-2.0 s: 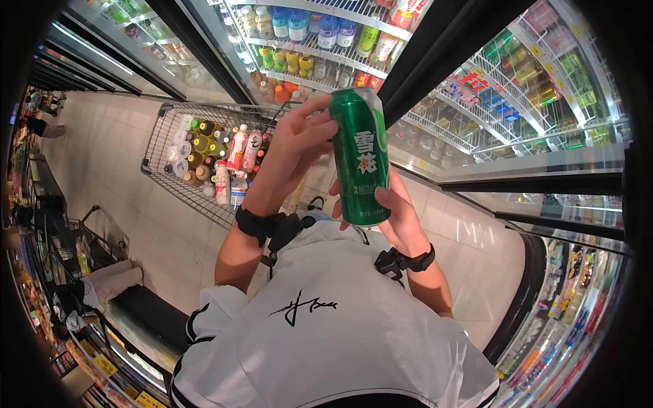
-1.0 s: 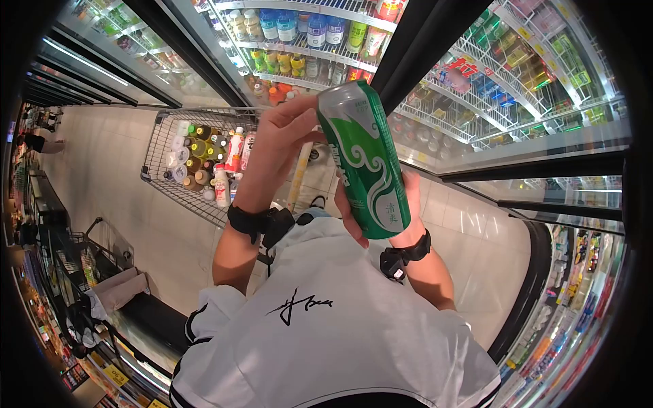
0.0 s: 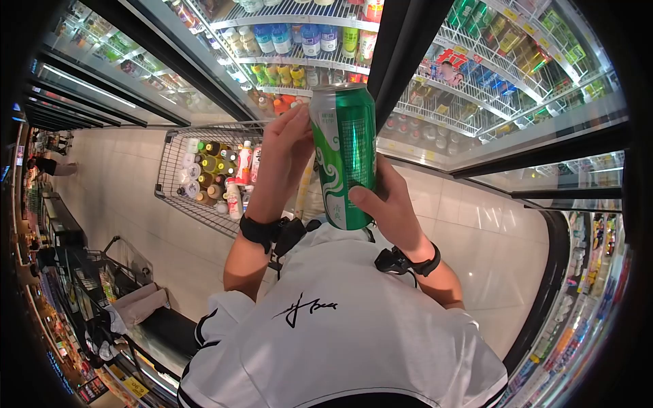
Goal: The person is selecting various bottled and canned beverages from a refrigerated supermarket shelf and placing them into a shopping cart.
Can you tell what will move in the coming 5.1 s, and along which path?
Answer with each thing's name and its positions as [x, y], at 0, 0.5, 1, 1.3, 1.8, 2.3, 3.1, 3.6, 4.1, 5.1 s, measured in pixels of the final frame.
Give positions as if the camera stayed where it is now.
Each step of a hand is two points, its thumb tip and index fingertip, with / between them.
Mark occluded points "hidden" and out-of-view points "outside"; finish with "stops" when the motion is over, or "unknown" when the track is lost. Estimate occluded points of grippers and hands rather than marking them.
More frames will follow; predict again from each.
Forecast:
left hand: [301, 109]/[327, 103] [316, 121]/[325, 106] [312, 124]/[322, 108] [308, 123]/[321, 109] [308, 124]/[321, 110] [309, 123]/[321, 110] [306, 127]/[316, 110] [313, 139]/[316, 112] stops
right hand: [348, 187]/[348, 158] [349, 190]/[351, 157] [343, 203]/[348, 152] [341, 215]/[347, 151] [343, 217]/[348, 151] [343, 216]/[347, 152] [340, 217]/[346, 154] [340, 218]/[348, 153] stops

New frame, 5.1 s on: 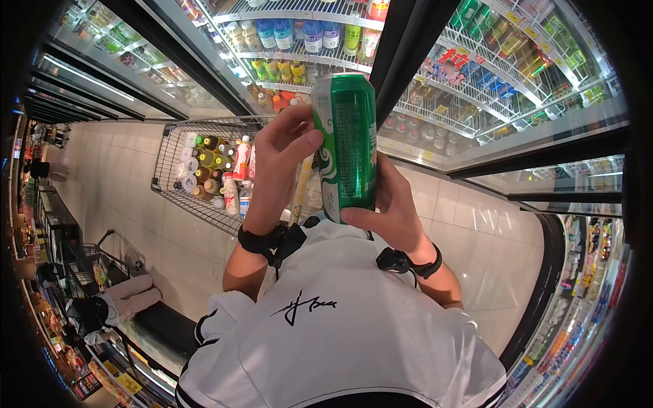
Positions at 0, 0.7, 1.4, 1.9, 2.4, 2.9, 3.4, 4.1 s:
green beer can: [345, 147] [350, 139] [355, 141] [345, 140] [343, 139] [344, 132] [294, 144] [259, 164]
left hand: [318, 131]/[321, 107] [328, 132]/[323, 97] [345, 112]/[352, 97] [302, 93]/[347, 99] [300, 95]/[335, 103] [357, 150]/[334, 98] [269, 143]/[273, 112] [255, 167]/[238, 159]
right hand: [342, 213]/[351, 148] [336, 200]/[370, 136] [334, 199]/[388, 126] [337, 225]/[385, 116] [336, 215]/[374, 111] [341, 187]/[372, 118] [344, 199]/[380, 120] [340, 198]/[350, 164]

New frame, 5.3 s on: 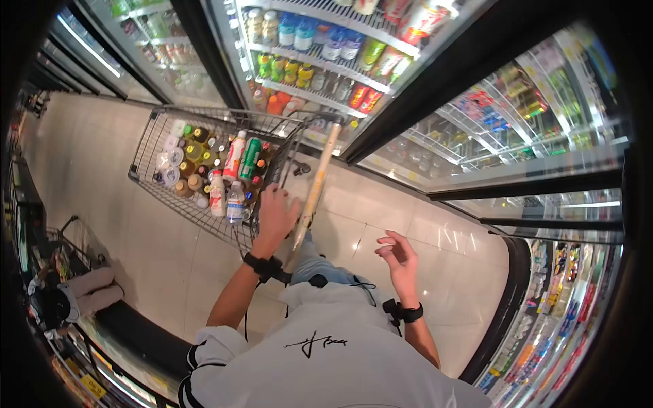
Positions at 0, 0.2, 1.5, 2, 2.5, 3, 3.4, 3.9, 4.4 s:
wire shopping cart with drinks: [216, 171] [219, 179] [220, 180] [235, 157] [271, 183] [311, 213] [321, 216] [332, 216] [333, 215]
left hand: [300, 192]/[291, 187] [318, 217]/[306, 204] [334, 210]/[333, 215] [330, 204]/[325, 201] [366, 248]/[355, 245] [410, 273]/[400, 271] [417, 277]/[407, 277] [430, 274]/[429, 278] [435, 262]/[427, 261]
right hand: [389, 250]/[395, 232] [400, 263]/[403, 249] [473, 283]/[473, 275] [506, 249]/[504, 245] [522, 258]/[521, 254] [518, 267]/[517, 262] [513, 259]/[512, 256] [523, 247]/[518, 249] [520, 244]/[512, 248]

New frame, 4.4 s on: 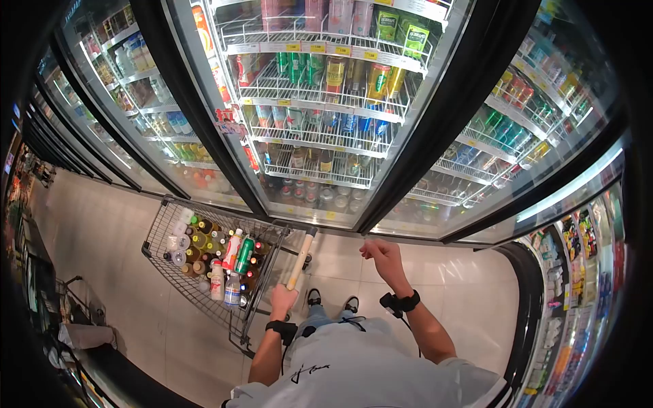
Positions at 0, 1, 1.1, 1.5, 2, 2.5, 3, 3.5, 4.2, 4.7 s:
wire shopping cart with drinks: [218, 259] [200, 251] [197, 248] [200, 240] [192, 237] [178, 231] [158, 231] [155, 224] [139, 221] [127, 215]
left hand: [292, 288]/[287, 289] [284, 274]/[279, 274] [279, 272]/[275, 273] [269, 276]/[260, 278] [236, 325]/[232, 327] [220, 321]/[218, 322] [197, 311]/[195, 313] [185, 299]/[182, 300] [173, 288]/[171, 291] [174, 251]/[168, 254]
right hand: [368, 240]/[363, 250] [364, 248]/[363, 250] [361, 246]/[360, 248] [284, 236]/[290, 232] [267, 235]/[279, 232] [251, 231]/[263, 228] [225, 224]/[237, 220] [206, 221]/[223, 211] [178, 204]/[196, 199] [172, 201]/[182, 200]

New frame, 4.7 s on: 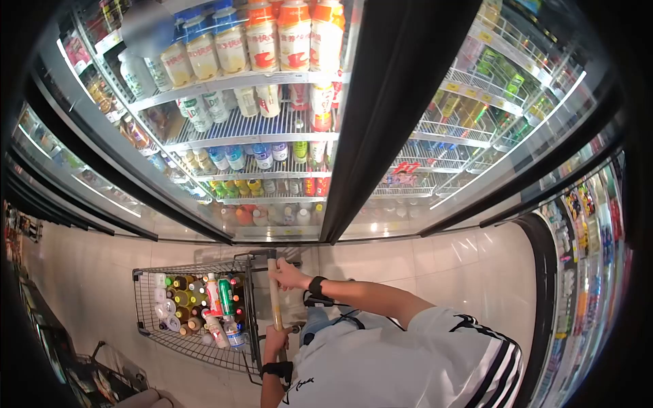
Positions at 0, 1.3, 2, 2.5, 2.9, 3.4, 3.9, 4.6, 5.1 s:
wire shopping cart with drinks: [204, 308] [200, 305] [201, 321] stops
black-framed glass fridge door: [464, 117] [528, 223] [527, 273] [529, 276] [534, 284] [533, 279] [509, 195] [460, 174] [464, 201]
brown and yellow beer can: [449, 105] [449, 105] [449, 105] [448, 102] [465, 120] [503, 219] [343, 326] [298, 347] [337, 314]
left hand: [292, 327]/[286, 335] [282, 269]/[267, 254] [456, 120]/[446, 105] [456, 102]/[445, 87] [467, 128]/[467, 105] [513, 216]/[513, 178] [312, 311]/[369, 260] [251, 337]/[309, 286] [313, 305]/[356, 272]
right hand: [270, 271]/[279, 264] [427, 299]/[441, 281] [496, 345]/[487, 351] [505, 354]/[486, 364] [504, 358]/[487, 366] [495, 344]/[485, 345] [449, 267]/[436, 248] [388, 187]/[387, 171] [366, 320]/[334, 316]

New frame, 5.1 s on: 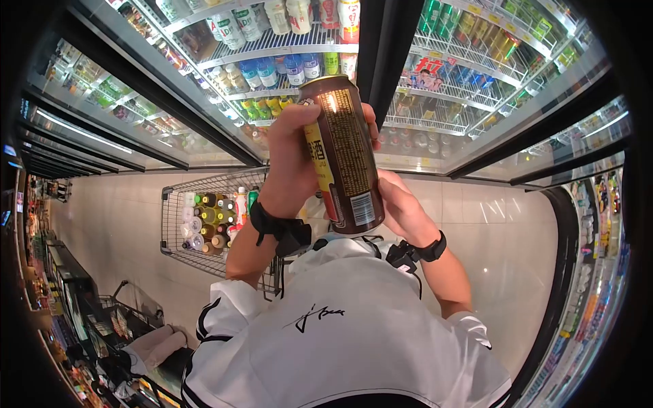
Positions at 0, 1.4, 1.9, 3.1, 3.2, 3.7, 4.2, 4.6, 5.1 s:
brown and yellow beer can: [343, 155] [345, 160] [367, 134] [377, 167] [379, 178] [396, 184] [390, 158] [387, 177] [367, 180]
left hand: [309, 105]/[359, 93] [317, 81]/[367, 89] [360, 103]/[372, 93] [373, 204]/[371, 124] [386, 206]/[390, 138] [387, 207]/[416, 174] [370, 164]/[342, 109] [378, 156]/[367, 110] [347, 152]/[354, 85]
right hand: [375, 172]/[341, 169] [352, 203]/[355, 164] [351, 186]/[397, 130] [385, 163]/[413, 128] [373, 166]/[404, 125] [378, 154]/[398, 114] [437, 172]/[467, 145] [404, 208]/[457, 145] [385, 229]/[388, 224]

